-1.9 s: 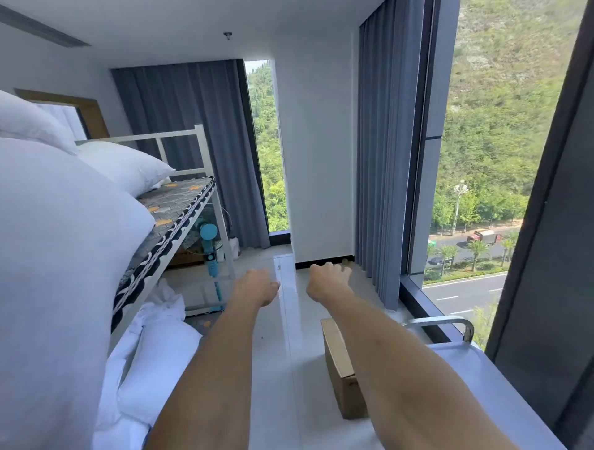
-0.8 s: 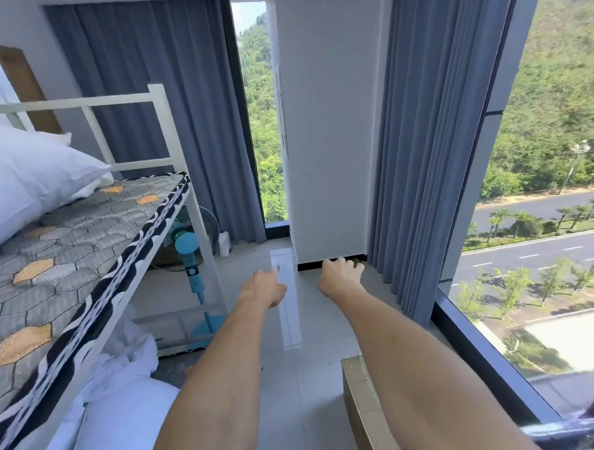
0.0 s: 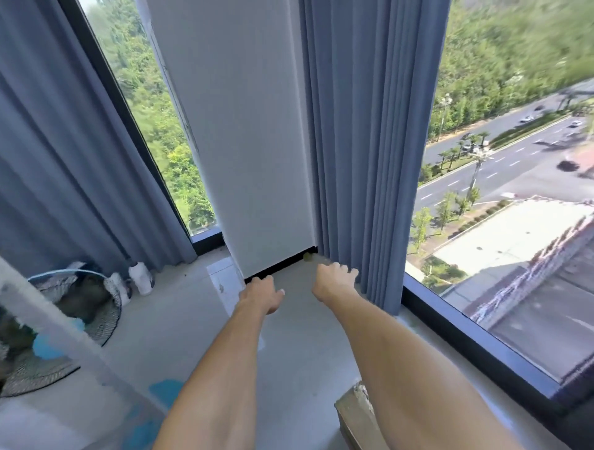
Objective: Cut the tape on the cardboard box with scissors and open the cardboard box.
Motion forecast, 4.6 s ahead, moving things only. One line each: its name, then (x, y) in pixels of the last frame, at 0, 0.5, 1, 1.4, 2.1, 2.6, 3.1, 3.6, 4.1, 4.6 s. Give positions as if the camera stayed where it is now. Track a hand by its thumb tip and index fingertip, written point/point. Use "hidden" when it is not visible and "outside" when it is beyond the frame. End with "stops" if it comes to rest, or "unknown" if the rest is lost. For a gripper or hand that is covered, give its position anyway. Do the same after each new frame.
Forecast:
left hand: (281, 289)/(268, 284) (372, 286)/(367, 279) (393, 362)/(393, 351) (389, 402)/(389, 393) (355, 406)/(359, 398) (238, 414)/(236, 404) outside outside outside (249, 429)/(247, 421)
right hand: (327, 288)/(325, 279) (405, 295)/(409, 291) (435, 395)/(439, 392) (421, 433)/(422, 429) (388, 434)/(396, 430) (280, 402)/(282, 400) (247, 433)/(248, 427) (255, 443)/(254, 436) (258, 443)/(257, 435) (287, 435)/(286, 427)

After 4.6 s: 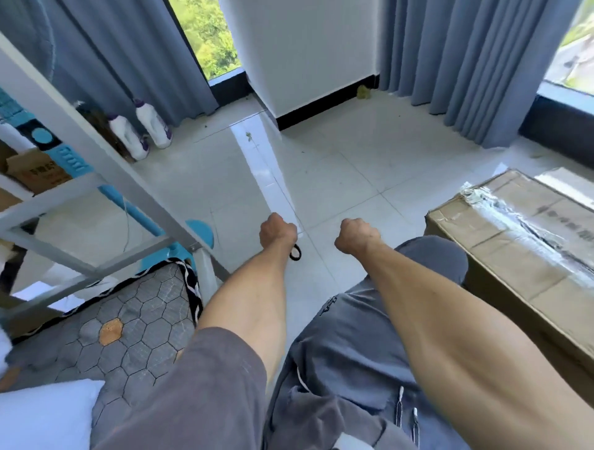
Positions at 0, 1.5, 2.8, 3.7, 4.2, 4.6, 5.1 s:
black-handled scissors: (293, 249) (502, 189) outside outside outside outside outside
large cardboard box: (524, 255) (524, 255) (524, 255) (570, 262) (569, 272) (571, 272) (546, 278)
left hand: (284, 229)/(280, 222) (484, 179)/(490, 187) (470, 206)/(468, 193) (584, 257)/(572, 260) (586, 250)/(576, 255) (577, 244)/(564, 253) (519, 253)/(513, 249)
right hand: (350, 238)/(347, 231) (523, 215)/(511, 208) (581, 243)/(573, 250) outside outside outside outside

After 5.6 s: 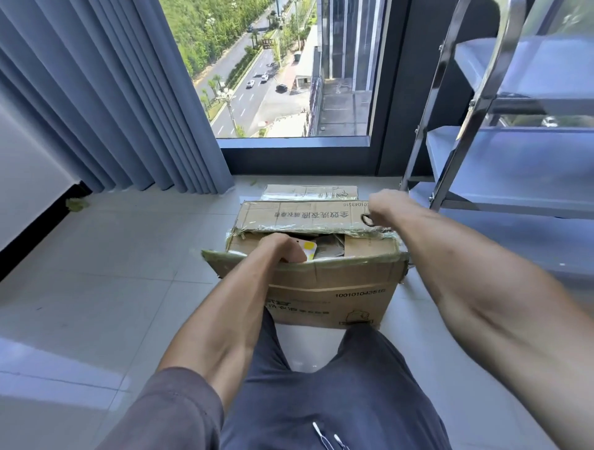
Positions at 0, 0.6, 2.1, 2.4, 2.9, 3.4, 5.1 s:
black-handled scissors: (371, 219) (320, 241) (349, 246) (384, 238) (388, 237) (387, 237) (337, 239)
large cardboard box: (314, 262) (312, 268) (308, 260) (309, 259) (309, 260) (310, 248) (306, 258)
left hand: (299, 262)/(292, 267) (296, 307)/(293, 304) (334, 234)/(332, 233) (321, 203)/(326, 197) (320, 206)/(326, 200) (327, 194)/(329, 174) (236, 267)/(218, 242)
right hand: (380, 215)/(379, 217) (324, 253)/(320, 244) (351, 252)/(359, 239) (385, 251)/(396, 242) (396, 252)/(391, 249) (397, 240)/(395, 236) (338, 250)/(340, 247)

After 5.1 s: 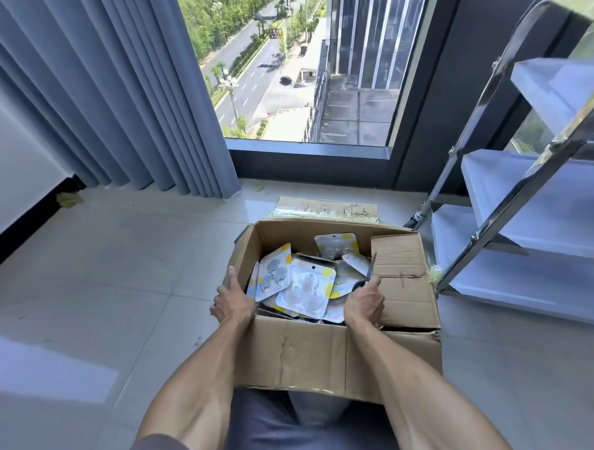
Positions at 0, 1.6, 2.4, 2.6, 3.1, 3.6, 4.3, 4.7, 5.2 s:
black-handled scissors: (367, 277) (438, 278) (432, 277) (431, 282) (415, 262) (305, 268) (147, 375) outside outside
large cardboard box: (329, 297) (369, 317) (344, 325) (337, 309) (343, 297) (192, 440) stops
left hand: (248, 299)/(229, 269) (433, 343)/(416, 330) (405, 351)/(379, 360) (401, 349)/(374, 356) (390, 316)/(392, 321) (297, 284)/(303, 289) unknown
right hand: (369, 292)/(370, 287) (412, 284)/(425, 273) (429, 302)/(440, 276) (417, 314)/(434, 299) (417, 274)/(420, 264) (328, 276)/(322, 279) (151, 354)/(161, 352) outside outside

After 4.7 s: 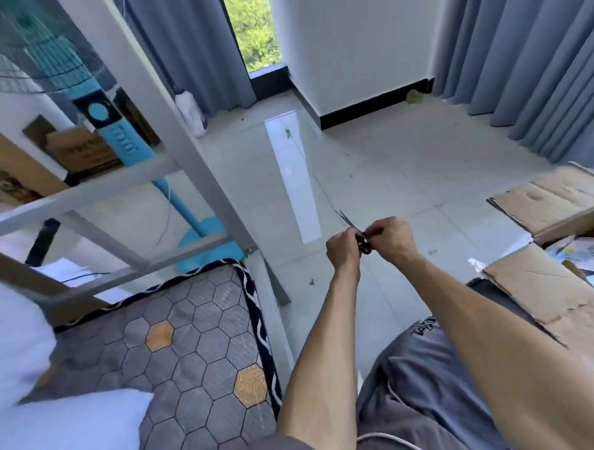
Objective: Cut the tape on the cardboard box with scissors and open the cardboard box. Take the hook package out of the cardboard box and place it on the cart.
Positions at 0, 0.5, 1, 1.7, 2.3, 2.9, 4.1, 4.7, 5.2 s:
black-handled scissors: (357, 235) (236, 266) (252, 276) (215, 301) (215, 301) hidden hidden hidden hidden
large cardboard box: (555, 260) (555, 260) (555, 260) (555, 260) (555, 260) outside outside outside outside
left hand: (361, 241)/(367, 242) (225, 267)/(235, 276) (227, 273)/(220, 272) (276, 256)/(279, 244) (345, 239)/(351, 229) outside outside outside outside
right hand: (374, 245)/(363, 242) (257, 279)/(247, 285) (281, 272)/(265, 274) (349, 262)/(340, 261) (403, 268)/(395, 262) outside outside outside outside

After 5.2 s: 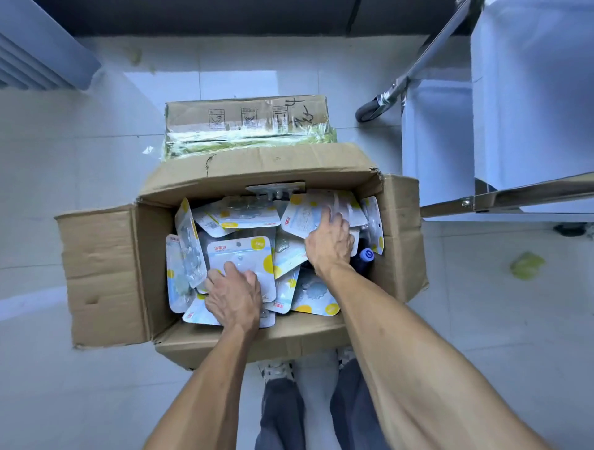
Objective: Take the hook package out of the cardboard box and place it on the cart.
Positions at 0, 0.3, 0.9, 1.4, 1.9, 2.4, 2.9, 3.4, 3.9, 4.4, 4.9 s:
white and yellow hook package: (241, 269) (245, 261) (260, 251) outside hidden outside outside outside outside hidden hidden
white and yellow hook package: (338, 208) (319, 225) (325, 256) outside outside outside outside outside outside hidden hidden
white and yellow hook package: (306, 217) (306, 217) (306, 217) (306, 217) (306, 217) (306, 217) (306, 217) (306, 217) (306, 217) (318, 218) (325, 224)
white and yellow hook package: (245, 212) (245, 212) (245, 212) (245, 212) (245, 212) (245, 212) (245, 212) (245, 212) (245, 212) (250, 213) (265, 207)
left hand: (244, 274)/(232, 277) (244, 265)/(239, 272) (258, 249)/(249, 262) unknown
right hand: (318, 235)/(328, 210) (324, 235)/(326, 230) (346, 259)/(345, 244) unknown

